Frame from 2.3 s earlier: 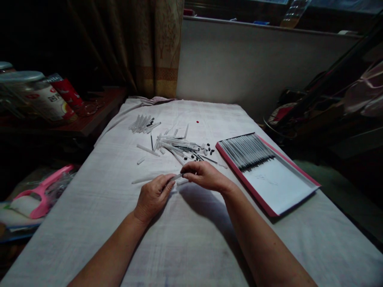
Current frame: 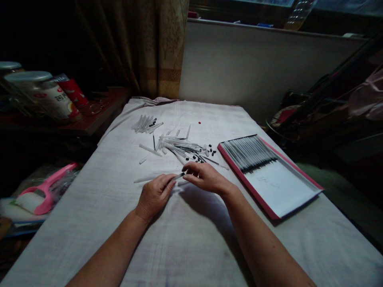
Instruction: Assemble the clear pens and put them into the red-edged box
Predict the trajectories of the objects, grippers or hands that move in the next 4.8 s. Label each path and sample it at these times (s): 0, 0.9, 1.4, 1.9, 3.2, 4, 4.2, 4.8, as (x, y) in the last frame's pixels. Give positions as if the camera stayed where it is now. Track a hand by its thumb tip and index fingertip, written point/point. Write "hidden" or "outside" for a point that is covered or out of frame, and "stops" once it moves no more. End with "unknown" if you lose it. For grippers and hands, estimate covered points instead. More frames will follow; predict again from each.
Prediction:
clear pen: (178, 176) (175, 157) (149, 159) (170, 169) (183, 179) (233, 144) (233, 148) hidden
clear pen cap: hidden hidden (165, 151) (184, 161) (190, 175) hidden hidden hidden
left hand: (175, 182)/(178, 177) (163, 170)/(161, 166) (152, 163)/(156, 165) (166, 174)/(168, 171) (179, 184)/(181, 181) (176, 181)/(180, 179) stops
right hand: (185, 177)/(183, 176) (185, 157)/(184, 172) (164, 152)/(167, 152) (185, 161)/(182, 159) (188, 178)/(187, 175) (233, 145)/(235, 145) (231, 146)/(233, 147) (210, 146)/(209, 147)

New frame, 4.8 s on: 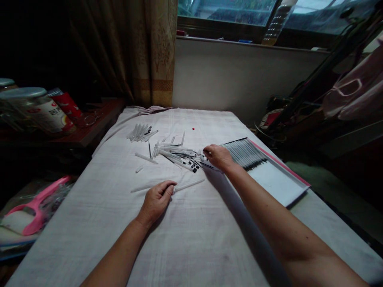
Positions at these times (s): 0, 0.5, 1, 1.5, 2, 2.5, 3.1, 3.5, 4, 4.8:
clear pen: hidden hidden hidden hidden hidden (165, 153) (176, 174) (176, 183) (164, 173) (174, 178)
clear pen cap: hidden hidden (191, 168) (189, 179) stops
black ink refill: hidden hidden hidden (191, 153) (191, 149) (205, 160) (215, 163) (202, 172) hidden hidden
left hand: (172, 187)/(176, 185) (172, 188)/(177, 186) (173, 188)/(177, 186) (173, 188)/(177, 187) (173, 188)/(178, 187) (164, 153)/(171, 152) (169, 180)/(173, 175) (169, 190)/(173, 183) (165, 183)/(166, 178) (169, 187)/(170, 180)
right hand: (205, 152)/(204, 152) (191, 152)/(192, 152) (194, 167)/(192, 165) (191, 159)/(191, 159) (195, 157)/(195, 155) (203, 171)/(200, 165) (222, 160)/(222, 161) (211, 166)/(211, 166) (199, 174)/(193, 168) (200, 169)/(198, 169)

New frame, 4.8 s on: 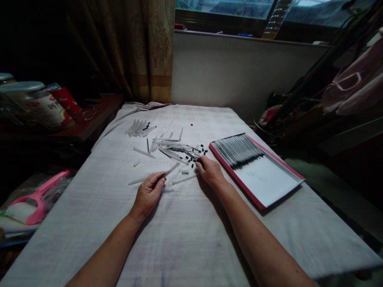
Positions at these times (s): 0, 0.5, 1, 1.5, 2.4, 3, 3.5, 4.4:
clear pen: (170, 171) (175, 177) (177, 178) (177, 178) (178, 181) (178, 180) (178, 181) (171, 171)
black pen tip: (196, 161) (193, 171) (192, 172) (190, 174) (190, 179) (191, 177) (191, 177) (191, 171)
left hand: (165, 179)/(167, 173) (168, 184)/(173, 177) (169, 184)/(174, 178) (169, 186)/(175, 179) (170, 186)/(175, 181) (169, 186)/(175, 181) (169, 186)/(175, 181) (165, 175)/(163, 171)
right hand: (196, 163)/(195, 163) (193, 172)/(193, 173) (192, 172)/(191, 172) (191, 176)/(189, 176) (191, 178)/(190, 181) (192, 178)/(190, 178) (192, 180)/(189, 176) (190, 174)/(189, 175)

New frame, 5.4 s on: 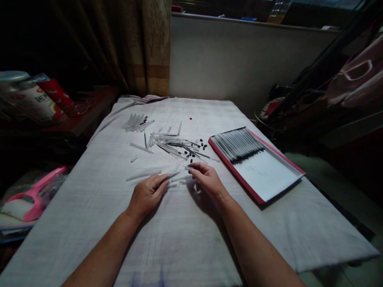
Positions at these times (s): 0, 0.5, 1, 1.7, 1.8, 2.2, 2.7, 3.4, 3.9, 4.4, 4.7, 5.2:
clear pen: (169, 177) (175, 180) (178, 177) (235, 131) (232, 133) (230, 139) hidden hidden hidden hidden hidden hidden
clear pen: (182, 178) (182, 178) (182, 178) (182, 178) (182, 178) (182, 178) (182, 178) (182, 178) (182, 178) (182, 178) (182, 168) (175, 172)
clear pen cap: (188, 168) (183, 177) (186, 173) hidden hidden hidden hidden hidden hidden hidden hidden hidden
black ink refill: hidden hidden hidden hidden hidden hidden hidden (180, 146) (181, 146) (202, 149) (206, 153) (202, 159)
left hand: (167, 183)/(171, 176) (170, 187)/(175, 180) (173, 184)/(177, 179) (168, 179)/(171, 176) (168, 178)/(171, 175) (167, 178)/(171, 175) (166, 177)/(170, 175) (167, 178)/(172, 176) (167, 177)/(171, 175) (179, 180)/(176, 177) (175, 175)/(177, 170) (169, 175)/(170, 172)
right hand: (189, 170)/(188, 168) (182, 180)/(181, 179) (181, 176)/(182, 177) (235, 131)/(234, 130) (232, 133)/(232, 132) (228, 135)/(229, 136) (191, 142)/(189, 140) (186, 147)/(184, 146) (185, 147)/(183, 148) (203, 162)/(198, 159) (205, 163)/(204, 152) (220, 154)/(213, 156)

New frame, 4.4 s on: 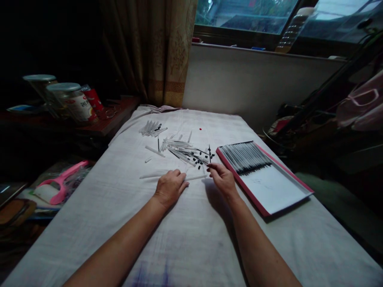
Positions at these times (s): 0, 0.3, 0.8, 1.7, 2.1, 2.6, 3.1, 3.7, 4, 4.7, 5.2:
clear pen: (195, 178) (190, 171) (184, 173) (167, 165) (151, 162) (177, 173) (175, 174) (181, 176) (182, 177) (182, 180) (182, 180)
clear pen barrel: (152, 175) (152, 175) (152, 175) (152, 175) (160, 189) (172, 166) stops
black ink refill: (210, 156) (214, 160) (210, 165) hidden hidden hidden hidden hidden hidden hidden hidden
black pen tip: hidden hidden hidden hidden hidden hidden (195, 160) (188, 174) (187, 175) (187, 179) (187, 179)
left hand: (187, 183)/(184, 180) (184, 178)/(186, 173) (179, 176)/(179, 174) (169, 169)/(170, 166) (154, 164)/(155, 159) (174, 177)/(177, 172) (173, 176)/(175, 171) (178, 180)/(180, 174) (179, 180)/(181, 175) (180, 183)/(182, 178) (180, 183)/(182, 179)
right hand: (210, 168)/(205, 165) (213, 169)/(212, 159) (227, 161)/(220, 163) (187, 184)/(182, 174) (169, 188)/(170, 187) (207, 163)/(205, 163) (196, 162)/(196, 161) (189, 172)/(190, 172) (186, 176)/(186, 175) (189, 179)/(186, 184) (189, 180)/(186, 181)

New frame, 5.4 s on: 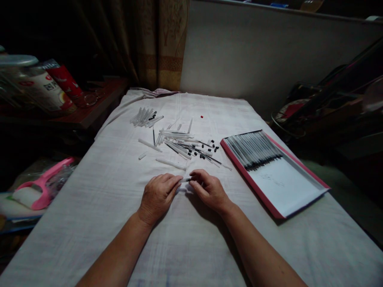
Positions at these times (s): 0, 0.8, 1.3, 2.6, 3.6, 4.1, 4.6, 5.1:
clear pen: (183, 180) (183, 181) (182, 172) hidden (186, 182) (187, 175) (249, 138) (241, 141)
clear pen cap: hidden hidden hidden (214, 150) (193, 179) (195, 170) (249, 127) hidden
left hand: (180, 185)/(183, 179) (181, 185)/(183, 180) (176, 178)/(178, 171) unknown
right hand: (191, 181)/(188, 179) (190, 183)/(188, 184) (195, 172)/(194, 185) (210, 153)/(210, 152) (194, 179)/(193, 181) (190, 175)/(191, 175) (243, 133)/(244, 130) (234, 139)/(236, 138)

